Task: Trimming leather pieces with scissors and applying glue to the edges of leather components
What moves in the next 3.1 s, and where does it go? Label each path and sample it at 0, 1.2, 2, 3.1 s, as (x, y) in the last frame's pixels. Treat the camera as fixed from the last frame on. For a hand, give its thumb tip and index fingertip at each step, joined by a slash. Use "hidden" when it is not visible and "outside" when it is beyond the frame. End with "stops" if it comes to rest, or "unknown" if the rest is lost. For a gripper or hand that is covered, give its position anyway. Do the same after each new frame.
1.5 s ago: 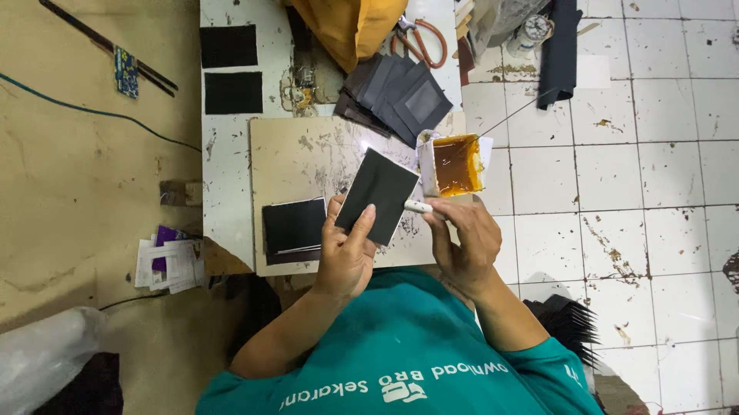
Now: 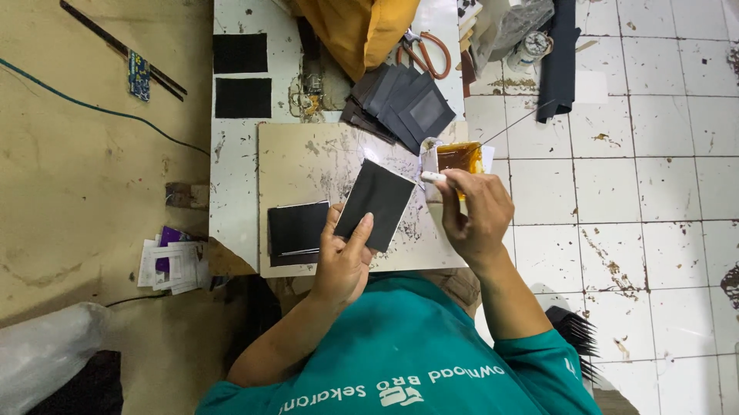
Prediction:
black rectangular leather piece: (375, 205) (301, 131) (244, 3) (246, 17)
small white glue applicator stick: (434, 178) (372, 207) (358, 182) (495, 170)
left hand: (367, 217)/(359, 210) (291, 131)/(279, 133) outside (319, 245)/(301, 205)
right hand: (442, 179)/(446, 172) (379, 201)/(377, 191) (364, 179)/(362, 173) (498, 167)/(504, 161)

